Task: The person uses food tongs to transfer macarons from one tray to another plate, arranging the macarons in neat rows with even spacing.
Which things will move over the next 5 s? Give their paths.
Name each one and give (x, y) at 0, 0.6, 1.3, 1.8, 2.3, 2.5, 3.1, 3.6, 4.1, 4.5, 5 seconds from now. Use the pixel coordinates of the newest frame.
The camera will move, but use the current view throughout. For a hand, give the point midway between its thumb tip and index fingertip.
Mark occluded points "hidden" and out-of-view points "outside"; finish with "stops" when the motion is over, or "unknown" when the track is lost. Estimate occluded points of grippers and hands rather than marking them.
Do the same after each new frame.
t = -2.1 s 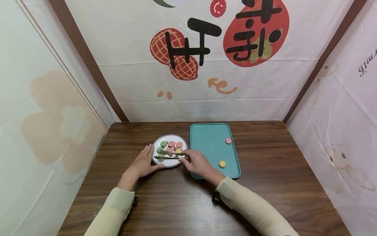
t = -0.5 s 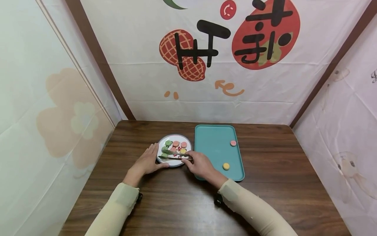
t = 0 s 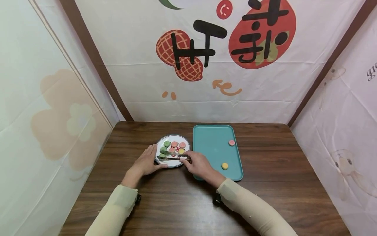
metal food tongs: (174, 157) (173, 155) (182, 151) (193, 149) (205, 148) (209, 148) (222, 149) (232, 150) (239, 147) stops
right hand: (174, 158) (173, 157) (181, 154) (192, 152) (204, 151) (208, 152) (221, 155) (231, 154) (238, 153) stops

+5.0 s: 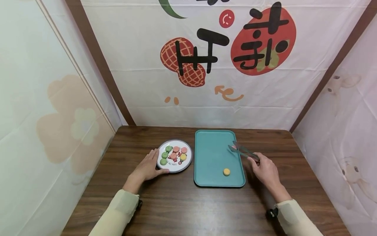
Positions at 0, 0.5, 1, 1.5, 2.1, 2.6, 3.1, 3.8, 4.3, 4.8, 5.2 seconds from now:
metal food tongs: (243, 153) (243, 152) (243, 152) (243, 152) (243, 152) (243, 152) (243, 153) (240, 152) (234, 152) (229, 153) (225, 153)
pink macaron: (234, 148) (234, 148) (234, 147) (234, 147) (234, 147) (234, 147) (235, 147) (230, 147) (224, 148) (218, 149) (214, 149)
right hand: (243, 157) (242, 157) (242, 156) (242, 156) (242, 156) (242, 155) (243, 156) (238, 156) (233, 157) (228, 157) (224, 158)

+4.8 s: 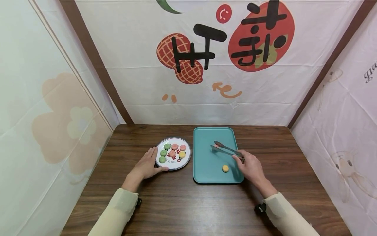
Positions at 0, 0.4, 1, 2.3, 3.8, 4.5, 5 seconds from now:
metal food tongs: (227, 150) (224, 151) (217, 151) (205, 154) (188, 158) (184, 160) (182, 160)
pink macaron: (217, 146) (212, 146) (206, 148) (192, 151) (175, 157) (172, 160) (171, 160)
right hand: (226, 154) (222, 155) (216, 155) (203, 157) (188, 160) (183, 162) (182, 162)

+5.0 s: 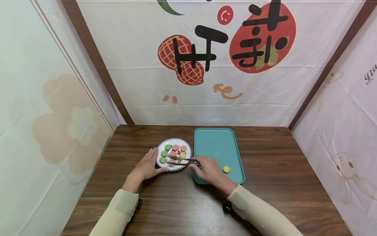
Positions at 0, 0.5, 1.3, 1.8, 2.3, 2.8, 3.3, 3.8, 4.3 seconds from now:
metal food tongs: (183, 161) (182, 161) (183, 160) (188, 158) (198, 155) (208, 155) (216, 155) (220, 155) (226, 159)
right hand: (183, 163) (182, 162) (183, 162) (189, 160) (197, 158) (206, 158) (214, 158) (220, 159) (225, 162)

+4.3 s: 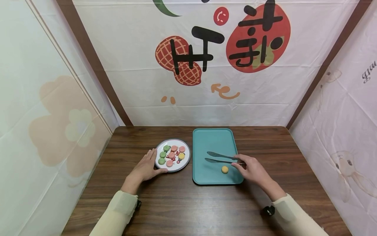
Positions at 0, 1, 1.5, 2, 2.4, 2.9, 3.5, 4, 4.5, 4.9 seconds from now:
metal food tongs: (224, 159) (237, 164) (241, 167) (242, 168) (242, 169) (240, 167) (235, 165) (233, 164) (229, 163) (225, 161)
yellow macaron: (224, 170) (224, 170) (224, 170) (224, 170) (225, 168) (223, 166) (219, 164) (217, 162) (213, 161) (210, 160)
right hand: (224, 161) (237, 167) (241, 169) (242, 170) (242, 171) (240, 170) (235, 167) (233, 166) (228, 165) (225, 163)

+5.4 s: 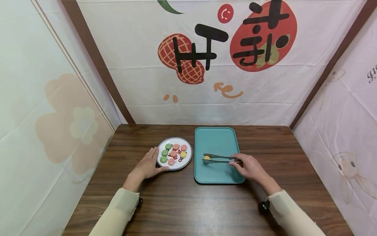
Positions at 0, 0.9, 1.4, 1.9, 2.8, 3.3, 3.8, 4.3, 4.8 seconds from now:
metal food tongs: (223, 159) (218, 159) (218, 160) (218, 160) (218, 160) (216, 159) (212, 156) (207, 156) (201, 157)
yellow macaron: (207, 158) (203, 159) (203, 159) (203, 158) (204, 160) (201, 158) (197, 156) (192, 156) (186, 157)
right hand: (222, 161) (218, 160) (217, 161) (217, 160) (217, 161) (216, 160) (212, 158) (206, 157) (200, 158)

